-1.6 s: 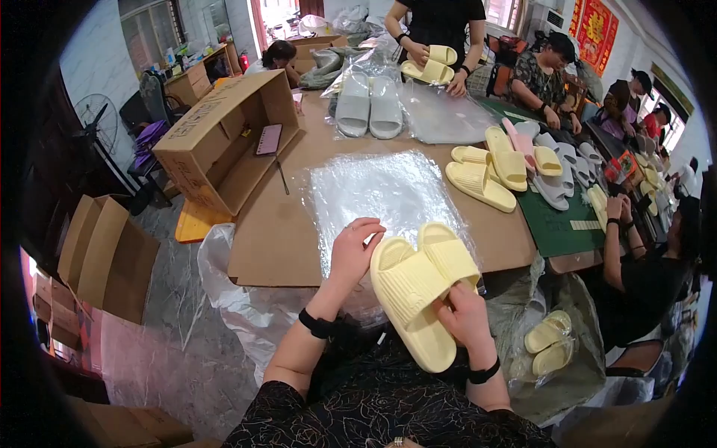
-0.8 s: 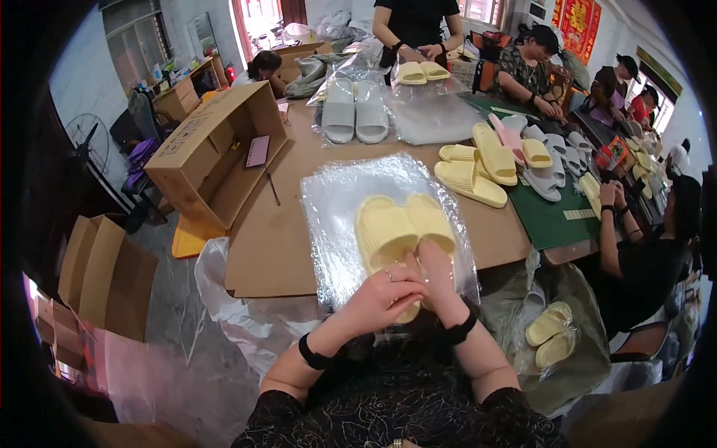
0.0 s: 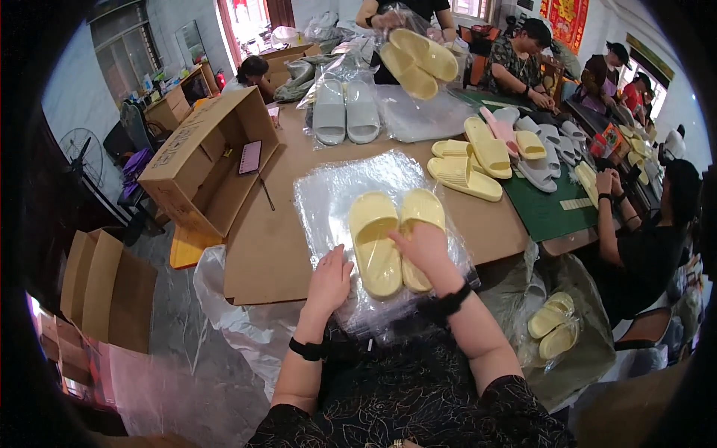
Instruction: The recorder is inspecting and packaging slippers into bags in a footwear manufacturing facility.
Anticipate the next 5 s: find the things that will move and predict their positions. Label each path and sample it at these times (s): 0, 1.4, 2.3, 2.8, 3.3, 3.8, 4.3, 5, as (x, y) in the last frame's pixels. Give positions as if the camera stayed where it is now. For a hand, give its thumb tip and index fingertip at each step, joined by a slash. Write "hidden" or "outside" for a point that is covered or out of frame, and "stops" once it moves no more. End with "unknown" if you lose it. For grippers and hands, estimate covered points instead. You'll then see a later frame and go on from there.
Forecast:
pair of yellow slippers: (397, 240) (542, 297) stops
pair of yellow slippers: (463, 171) (463, 171) (454, 130) (357, 226) (321, 259) (339, 239) (423, 237) (484, 257)
clear plastic bag: (394, 249) (538, 305) stops
left hand: (350, 266)/(340, 249) (353, 274)/(340, 250) (358, 273)/(343, 250) (360, 274)/(349, 250) (360, 275)/(347, 247) (362, 271)/(356, 250) (358, 273)/(351, 252) (375, 265)/(374, 256)
right hand: (393, 231)/(410, 238) (542, 262)/(551, 256) (453, 136)/(454, 136) (368, 210)/(363, 207) (321, 253)/(333, 237) (346, 237)/(361, 235) (423, 240)/(436, 245) (491, 266)/(497, 268)

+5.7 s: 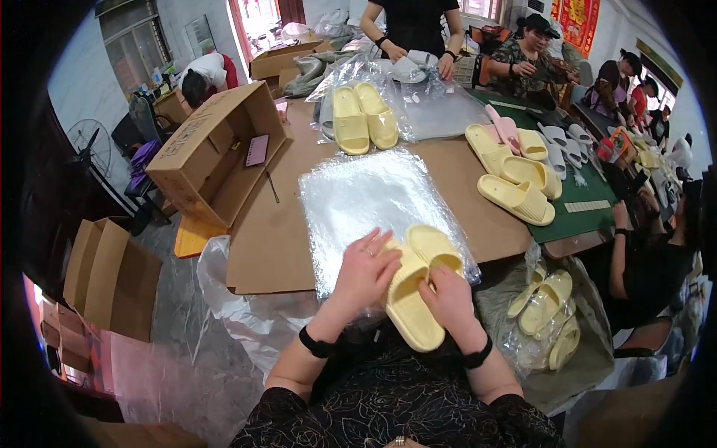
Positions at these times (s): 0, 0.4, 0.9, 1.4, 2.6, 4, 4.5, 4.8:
pair of yellow slippers: (421, 282) (407, 233) (407, 241) (448, 253) (534, 306) stops
pair of yellow slippers: (521, 189) (521, 189) (521, 189) (521, 189) (521, 189) (421, 190) (409, 190) (399, 184)
clear plastic bag: (381, 233) (394, 236) (404, 248) (452, 258) (533, 311) (534, 302) stops
left hand: (395, 262)/(398, 251) (398, 295)/(409, 282) (361, 262)/(348, 243) (354, 265)/(341, 237) (359, 271)/(345, 239) (366, 272)/(351, 243) unknown
right hand: (423, 281)/(432, 281) (405, 261)/(417, 234) (416, 236)/(429, 242) (456, 246)/(461, 250) (518, 286)/(526, 293) (453, 166)/(450, 162) (421, 203)/(439, 198) (398, 202)/(414, 188)

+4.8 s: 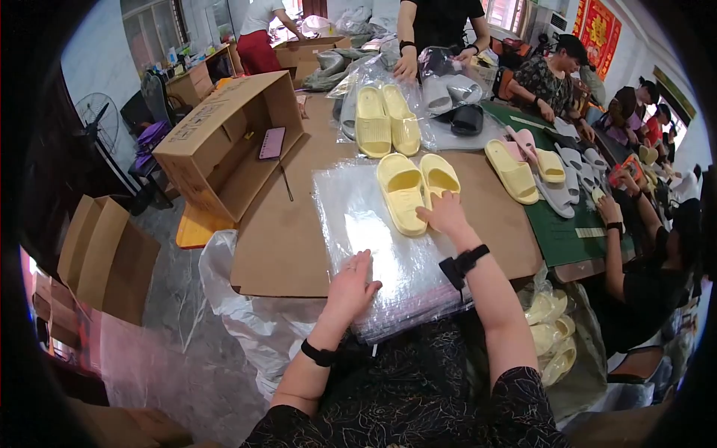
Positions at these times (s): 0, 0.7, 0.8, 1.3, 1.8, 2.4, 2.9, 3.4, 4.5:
pair of yellow slippers: (418, 193) (419, 190) (421, 189) (427, 244) (470, 251) (486, 289) (443, 298) (417, 230) (420, 238)
clear plastic bag: (390, 246) (390, 246) (390, 246) (390, 246) (390, 246) (391, 241) (392, 242) (403, 241) (410, 248)
left hand: (378, 282)/(366, 250) (378, 284)/(366, 252) (380, 285)/(367, 254) (377, 284)/(368, 257) (375, 276)/(366, 252) (391, 269)/(390, 256) (398, 261)/(405, 246) (435, 309)/(448, 284) (381, 259)/(380, 234)
right hand: (415, 211)/(432, 198) (418, 184)/(432, 181) (420, 183)/(429, 186) (431, 238)/(440, 238) (477, 254)/(478, 253) (493, 294)/(497, 281) (448, 299)/(461, 301) (414, 238)/(426, 235) (504, 365)/(496, 344)

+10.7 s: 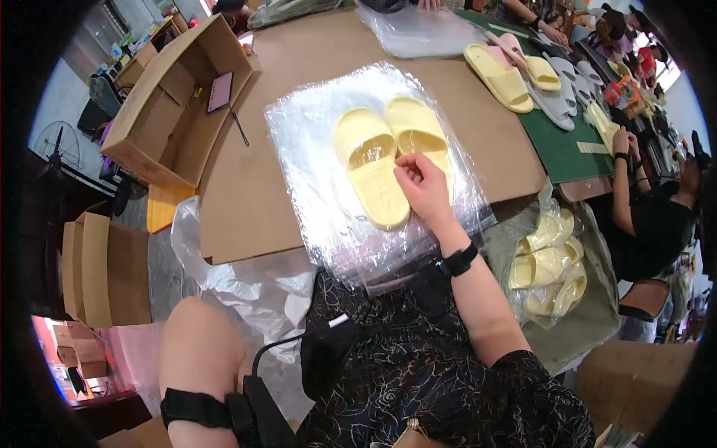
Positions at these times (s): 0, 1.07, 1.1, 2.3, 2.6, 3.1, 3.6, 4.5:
pair of yellow slippers: (392, 157) (383, 155) (383, 156) (448, 172) (572, 258) (568, 270) (575, 278) (575, 278)
pair of yellow slippers: hidden hidden hidden (555, 128) (555, 128) (555, 128) (559, 135) (422, 121)
clear plastic bag: (389, 179) (376, 175) (376, 175) (449, 181) (564, 264) (563, 275) (574, 283) (574, 283)
right hand: (397, 171)/(398, 166) (405, 167)/(406, 164) (405, 167)/(406, 164) (443, 167)/(451, 168) (571, 256)/(572, 261) (570, 274)/(570, 274) (560, 148)/(575, 154) (469, 93)/(458, 71)

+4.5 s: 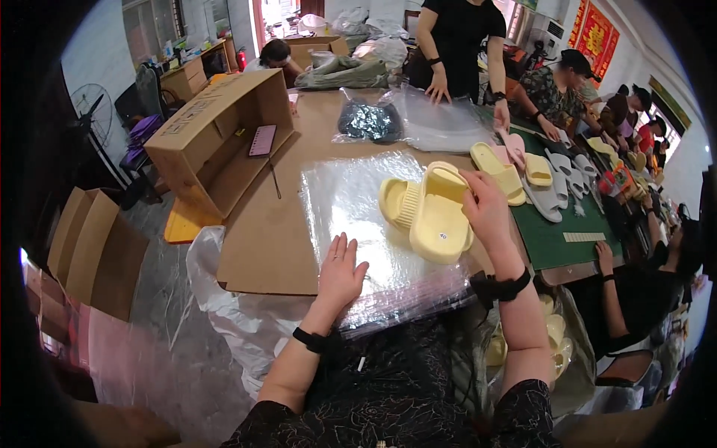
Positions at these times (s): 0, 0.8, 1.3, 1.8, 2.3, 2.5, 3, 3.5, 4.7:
pair of yellow slippers: (428, 211) (393, 221) (385, 234) (420, 228) (475, 268) (484, 274) (411, 310) (428, 293) (390, 229)
left hand: (364, 264)/(351, 243) (365, 266)/(358, 244) (367, 260)/(365, 241) (363, 265)/(352, 242) (370, 279)/(367, 249) (372, 288)/(373, 266) (375, 241)/(374, 244) (398, 264)/(405, 257) (393, 288)/(404, 271)
right hand: (468, 192)/(462, 173) (458, 188)/(452, 169) (399, 232)/(416, 218) (419, 217)/(432, 225) (485, 268)/(485, 270) (494, 277)/(495, 275) (430, 323)/(432, 305) (424, 291)/(433, 290) (389, 269)/(395, 245)

